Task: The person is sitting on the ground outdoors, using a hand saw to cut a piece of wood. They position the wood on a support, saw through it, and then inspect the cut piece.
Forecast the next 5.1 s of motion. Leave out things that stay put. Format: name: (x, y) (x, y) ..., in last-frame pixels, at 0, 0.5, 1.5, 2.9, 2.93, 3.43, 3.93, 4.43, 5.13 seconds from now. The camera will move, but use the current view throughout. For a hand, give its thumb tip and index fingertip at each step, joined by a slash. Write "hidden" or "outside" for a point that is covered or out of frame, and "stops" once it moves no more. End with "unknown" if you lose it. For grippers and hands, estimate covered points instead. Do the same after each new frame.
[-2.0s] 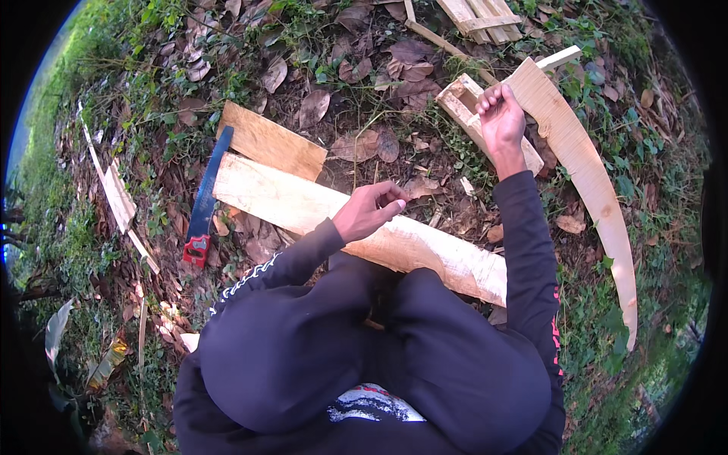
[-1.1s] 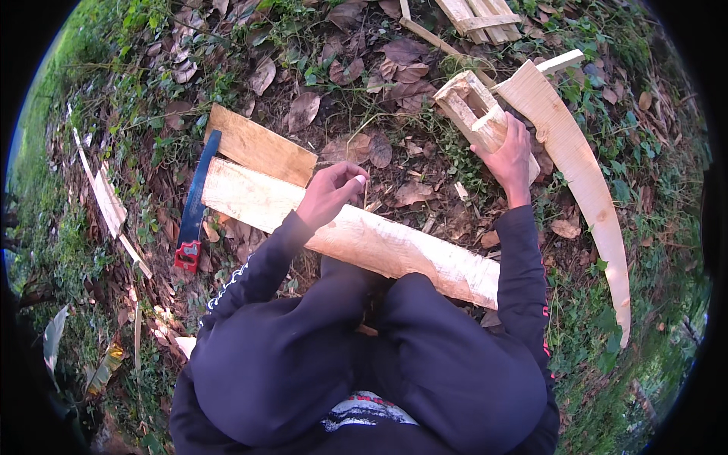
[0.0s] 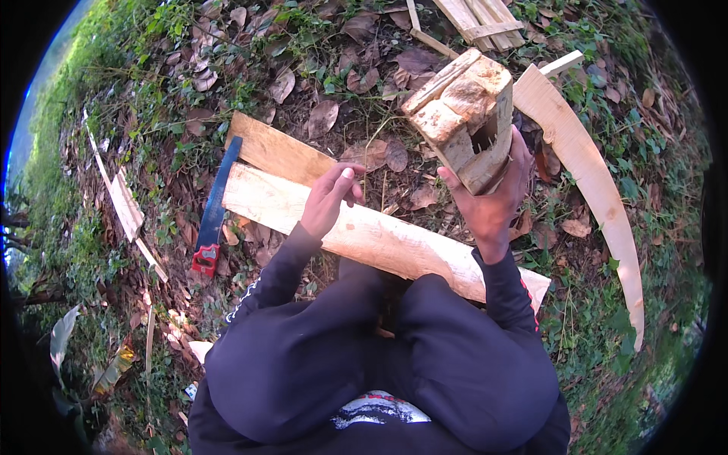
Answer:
hollow wooden box block: (464, 121) (455, 110) (404, 119) (401, 102) stops
long wooden plank: (371, 238) (371, 238) (371, 238) (444, 192) (429, 183) (402, 158) (404, 160) (391, 152) (381, 145)
left hand: (348, 171)/(365, 174) (358, 203)/(357, 216) (272, 213)/(261, 214) (345, 191)/(347, 190) (331, 184)/(334, 183) (265, 158)/(272, 161) (270, 157)/(282, 152) (244, 160)/(266, 158) (199, 217)/(209, 222)
right hand: (444, 172)/(515, 127) (442, 140)/(492, 105) (399, 165)/(430, 145) (498, 193)/(514, 174) (495, 189)/(511, 168) (445, 172)/(460, 139) (476, 179)/(488, 157) (454, 155)/(467, 126) (472, 155)/(479, 130)

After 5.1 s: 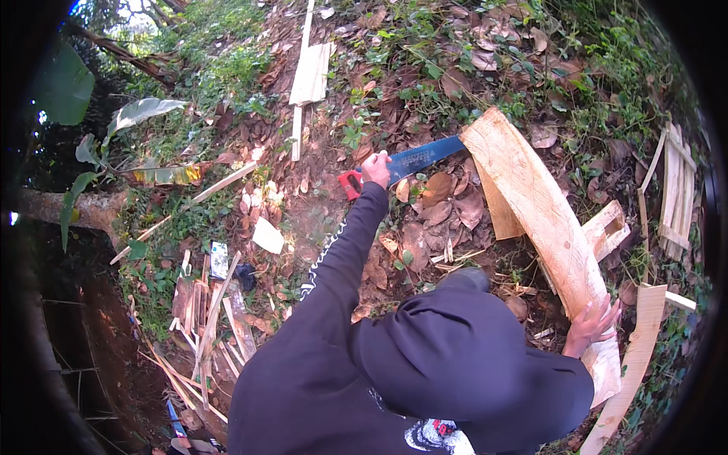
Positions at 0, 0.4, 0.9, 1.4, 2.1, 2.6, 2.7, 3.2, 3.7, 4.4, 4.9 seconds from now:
short pale wooden board: (311, 74) (311, 74) (311, 74) (311, 74) (311, 74) (305, 74) (307, 71) (315, 69) (303, 64) (453, 114) (522, 167)
left hand: (382, 150)/(385, 161) (330, 140)/(335, 147) (394, 166)/(397, 171) (303, 118)/(307, 122) (302, 97)/(302, 97) (291, 99)/(293, 106) (298, 95)/(299, 101) (312, 84)/(306, 94) (294, 83)/(292, 88) (359, 96)/(365, 86) (472, 110)/(475, 102)
right hand: (594, 304)/(612, 294) (587, 323)/(607, 311) (566, 350)/(575, 351) unknown

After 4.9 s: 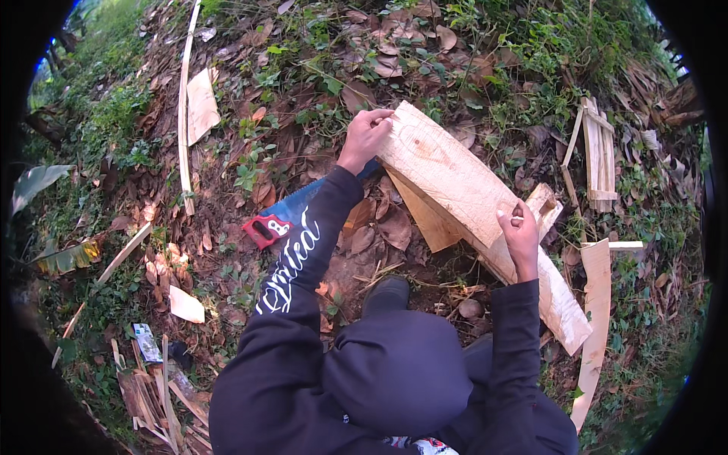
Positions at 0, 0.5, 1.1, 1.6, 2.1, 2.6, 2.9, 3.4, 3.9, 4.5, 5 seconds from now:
long wooden plank: (506, 257) (506, 257) (506, 257) (506, 257) (506, 257) (506, 257) (506, 257) (506, 257) (506, 257) (506, 257) (551, 258)
short pale wooden board: (448, 171) (445, 186) (447, 184) (443, 183) (441, 185) stops
left hand: (387, 121)/(389, 112) (372, 139)/(376, 135) (390, 148)/(385, 148) (383, 150)/(384, 146) (378, 152)/(379, 145) (373, 153)/(373, 146) stops
right hand: (501, 212)/(516, 199) (485, 227)/(514, 198) (481, 234)/(511, 203) (473, 254)/(501, 202) (474, 254)/(499, 203) (470, 253)/(500, 202) (512, 229)/(519, 208) (506, 231)/(512, 213) (501, 230)/(511, 213) (499, 213)/(507, 201) (476, 177)/(485, 204)

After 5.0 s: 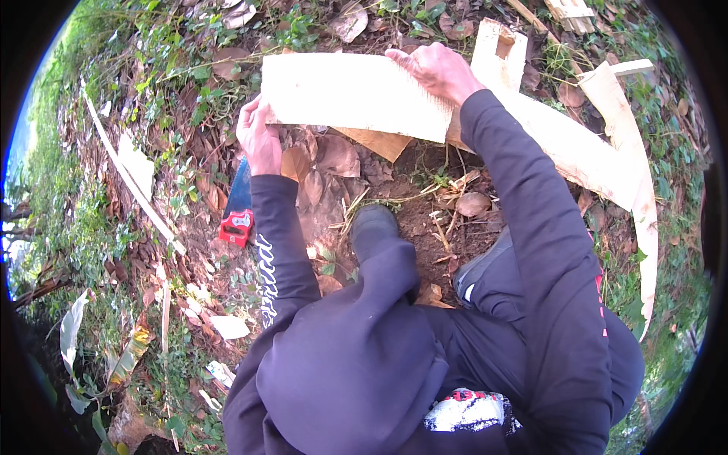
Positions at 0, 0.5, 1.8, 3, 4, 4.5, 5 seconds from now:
long wooden plank: (466, 127) (455, 127) (442, 128) (442, 79) (458, 82) (464, 85) (466, 88)
short pale wooden board: (358, 92) (363, 89) (360, 88) (341, 21) (350, 27) stops
hand saw with red handle: (240, 193) (240, 193) (253, 173) (253, 217) (289, 166) (313, 186) (320, 160)
left hand: (262, 103)/(261, 97) (251, 203)/(240, 199) (229, 219)/(225, 221) (253, 286)/(257, 288) (274, 254)/(305, 231) (305, 250)/(305, 227) (332, 235)/(311, 222)
right hand: (389, 55)/(427, 78) (397, 51)/(431, 69) (399, 53)/(426, 62) (401, 3)/(422, 20) (452, 50)/(461, 25) (444, 86)/(455, 43) (457, 71)/(469, 40)

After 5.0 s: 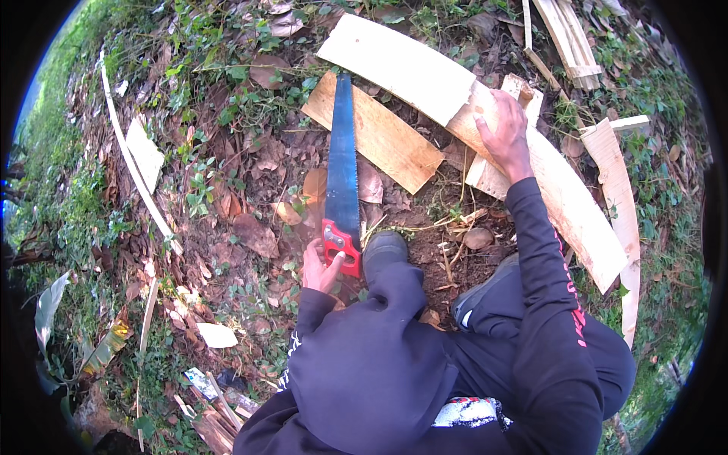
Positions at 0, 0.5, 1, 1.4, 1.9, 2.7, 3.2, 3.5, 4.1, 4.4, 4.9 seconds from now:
hand saw with red handle: (342, 182) (342, 181) (343, 182) (343, 182) (343, 182) (431, 112) (452, 110) (453, 109) (452, 115) stops
left hand: (340, 255)/(319, 241) (339, 252)/(323, 241) (339, 252)/(324, 241) (342, 253)/(327, 245) (341, 249)/(339, 242) (407, 180)/(393, 158) (425, 168)/(413, 145) stops
right hand: (480, 118)/(495, 91) (484, 118)/(495, 91) (483, 118)/(494, 92) (481, 114)/(495, 93) (479, 113)/(494, 92) (470, 144)/(491, 96) stops

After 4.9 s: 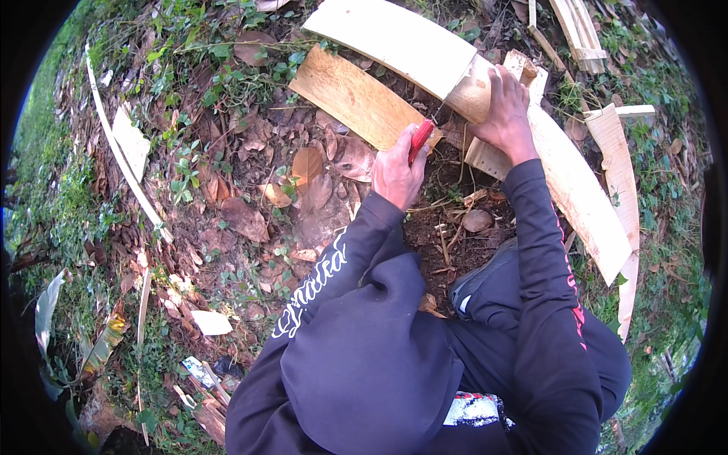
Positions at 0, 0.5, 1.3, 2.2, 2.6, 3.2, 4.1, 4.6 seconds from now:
hand saw with red handle: (452, 91) (438, 110) (360, 215) (242, 184) (260, 187) stops
left hand: (425, 148)/(412, 125) (412, 165)/(402, 144) (340, 258)/(335, 240) (280, 252)/(265, 239) (309, 231)/(305, 230) (406, 208)/(401, 206) (389, 177)/(388, 174) (384, 65)/(379, 66)
right hand: (469, 123)/(493, 69) (475, 121)/(494, 67) (481, 119)/(496, 67) (474, 122)/(497, 67) (479, 101)/(500, 65) (480, 98)/(500, 66) (480, 98)/(500, 67) (434, 102)/(463, 45)

